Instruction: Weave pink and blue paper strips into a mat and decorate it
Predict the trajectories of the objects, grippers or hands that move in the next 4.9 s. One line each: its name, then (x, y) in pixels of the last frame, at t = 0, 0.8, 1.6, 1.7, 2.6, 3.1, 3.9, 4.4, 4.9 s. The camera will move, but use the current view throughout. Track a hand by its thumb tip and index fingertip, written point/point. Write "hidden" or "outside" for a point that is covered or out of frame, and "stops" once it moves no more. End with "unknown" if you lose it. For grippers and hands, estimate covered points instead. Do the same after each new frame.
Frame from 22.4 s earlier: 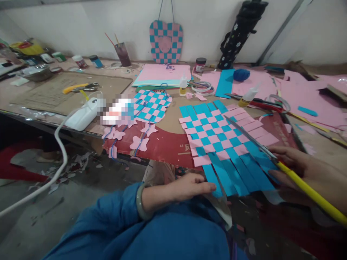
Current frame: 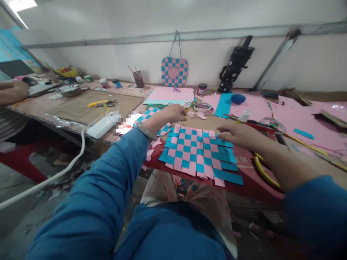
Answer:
large pink and blue woven paper mat with loose strip ends: (196, 152) (200, 153) (200, 147) (200, 148) (201, 151) (201, 150) (201, 151) (198, 147) (198, 144)
left hand: (184, 120)/(185, 119) (185, 121)/(190, 120) (187, 115)/(186, 118) (187, 116)/(186, 119) (191, 116)/(187, 122) (190, 114)/(186, 119) (193, 121)/(190, 123) (190, 119)/(191, 120) (189, 118)/(192, 116)
right hand: (217, 134)/(216, 130) (191, 129)/(189, 124) (195, 120)/(204, 123) (194, 119)/(199, 122) (192, 116)/(197, 120) (193, 119)/(198, 122) (192, 119)/(205, 124) (197, 120)/(205, 125) (199, 118)/(205, 123)

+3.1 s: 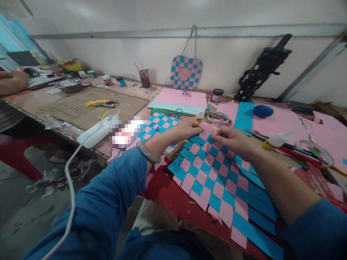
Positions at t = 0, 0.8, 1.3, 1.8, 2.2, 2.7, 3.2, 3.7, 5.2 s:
large pink and blue woven paper mat with loose strip ends: (218, 179) (217, 179) (213, 172) (213, 169) (211, 165) (210, 156) (212, 145) (219, 126) hidden
left hand: (206, 130)/(200, 135) (209, 138)/(205, 140) (206, 136)/(206, 136) (205, 134)/(208, 132) (204, 133)/(207, 131) (201, 127)/(201, 127) (198, 119)/(198, 118) (192, 104)/(193, 103) (196, 96)/(209, 98)
right hand: (209, 136)/(215, 140) (209, 137)/(224, 143) (215, 138)/(225, 145) (218, 137)/(223, 142) (220, 139)/(228, 144) (232, 126)/(233, 132) (253, 114)/(245, 125) (244, 125)/(246, 123) unknown

